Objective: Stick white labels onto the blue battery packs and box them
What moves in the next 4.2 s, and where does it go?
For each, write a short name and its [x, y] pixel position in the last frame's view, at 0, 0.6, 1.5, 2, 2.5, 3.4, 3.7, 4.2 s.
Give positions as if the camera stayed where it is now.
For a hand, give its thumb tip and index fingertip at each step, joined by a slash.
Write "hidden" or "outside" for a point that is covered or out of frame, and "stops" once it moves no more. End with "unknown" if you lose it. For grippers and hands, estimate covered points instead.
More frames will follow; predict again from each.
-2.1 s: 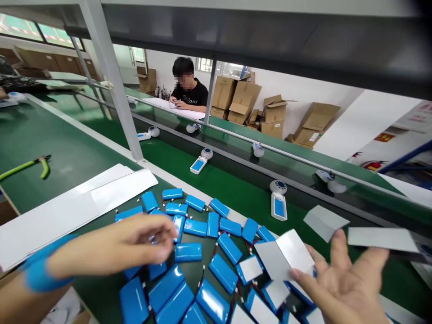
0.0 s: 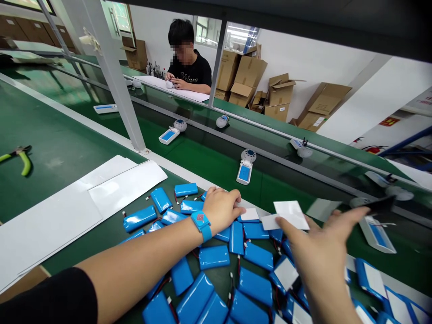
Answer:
white label strip: [288, 217] [272, 223] [288, 230] [280, 232] hidden hidden hidden hidden
white label strip: [323, 209] [317, 203] [311, 196] [406, 200] [395, 221] [378, 253] [384, 288] hidden
white label strip with dark backing: [375, 204] [331, 202] [342, 195] outside outside outside outside hidden
left hand: [245, 210]/[241, 203] [242, 233]/[257, 234] [271, 237]/[284, 233] [279, 234]/[291, 231] [294, 229]/[294, 229] [301, 254]/[307, 252] [303, 272]/[292, 254] [304, 258]/[295, 249]
right hand: [273, 212]/[360, 207] [265, 224]/[323, 207] [293, 221]/[333, 200] [363, 234]/outside unknown

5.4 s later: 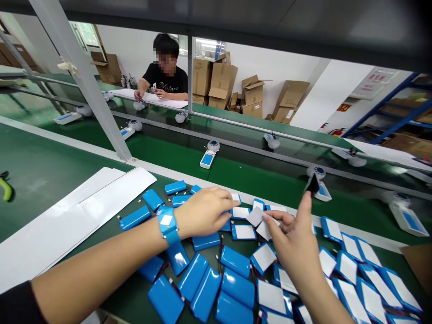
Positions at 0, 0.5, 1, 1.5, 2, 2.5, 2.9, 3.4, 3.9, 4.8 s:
white label strip: [260, 221] [229, 218] [223, 222] [208, 239] [204, 239] stops
white label strip with dark backing: [313, 184] [245, 173] [266, 187] [217, 203] [241, 275] [277, 281] [266, 242] [268, 250] [253, 252] [314, 272]
left hand: [230, 217]/[240, 209] [215, 227]/[228, 221] [198, 223]/[216, 209] [188, 263]/[210, 244] [214, 267]/[245, 261] [244, 288]/[268, 284] [218, 298]/[232, 269] [236, 260]/[229, 254] [214, 243]/[221, 238] outside/[252, 273]
right hand: [263, 213]/[298, 192] [230, 208]/[245, 177] [236, 213]/[266, 192] [218, 235]/[215, 214] [254, 282]/[242, 257] [296, 276]/[270, 242] [264, 240]/[264, 218] [262, 251]/[286, 244] [247, 248]/[266, 239] [301, 270]/[327, 260]

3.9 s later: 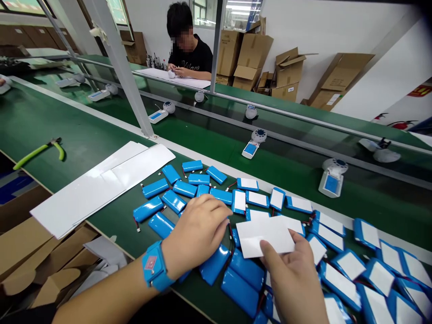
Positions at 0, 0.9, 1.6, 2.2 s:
white label strip with dark backing: [265, 237] [338, 269] [264, 263] [291, 264]
left hand: [226, 220]/[233, 217] [247, 315]/[261, 255] [239, 300]/[251, 271] [242, 302]/[249, 270]
right hand: [260, 231]/[281, 227] [323, 263]/[357, 261] [255, 263]/[270, 251] [304, 287]/[297, 266]

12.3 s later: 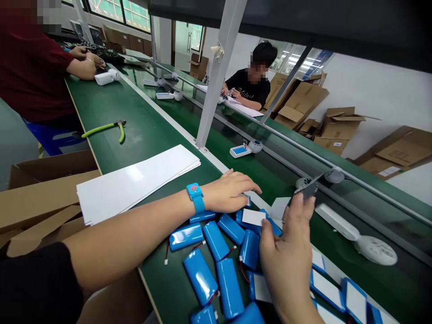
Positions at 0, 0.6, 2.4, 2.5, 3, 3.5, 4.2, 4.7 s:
white label strip with dark backing: [307, 187] [312, 176] [337, 236] [324, 232] [278, 186] [361, 214] [266, 201] [224, 196]
left hand: [248, 199]/[260, 195] [247, 218]/[258, 209] [267, 288]/[275, 269] [266, 285]/[277, 267] [259, 246]/[274, 213] [253, 230]/[255, 224] [235, 232]/[230, 219] [215, 190]/[220, 170]
right hand: [268, 217]/[295, 194] [273, 217]/[300, 189] [288, 262]/[331, 246] [297, 262]/[320, 236] [269, 237]/[276, 197] [292, 230]/[356, 217] [251, 238]/[261, 206] [220, 181]/[223, 192]

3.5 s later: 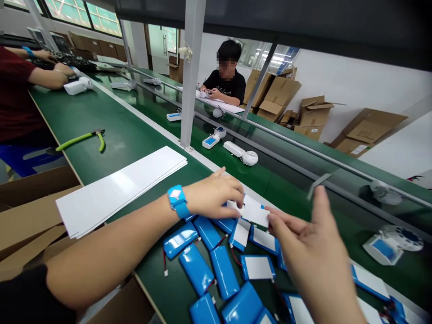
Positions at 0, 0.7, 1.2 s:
white label strip with dark backing: [321, 183] [248, 187] [211, 190]
left hand: [239, 215]/[241, 210] [224, 220]/[219, 210] [201, 185]/[205, 166]
right hand: [269, 208]/[320, 187] [240, 223]/[244, 193] [205, 176]/[209, 186]

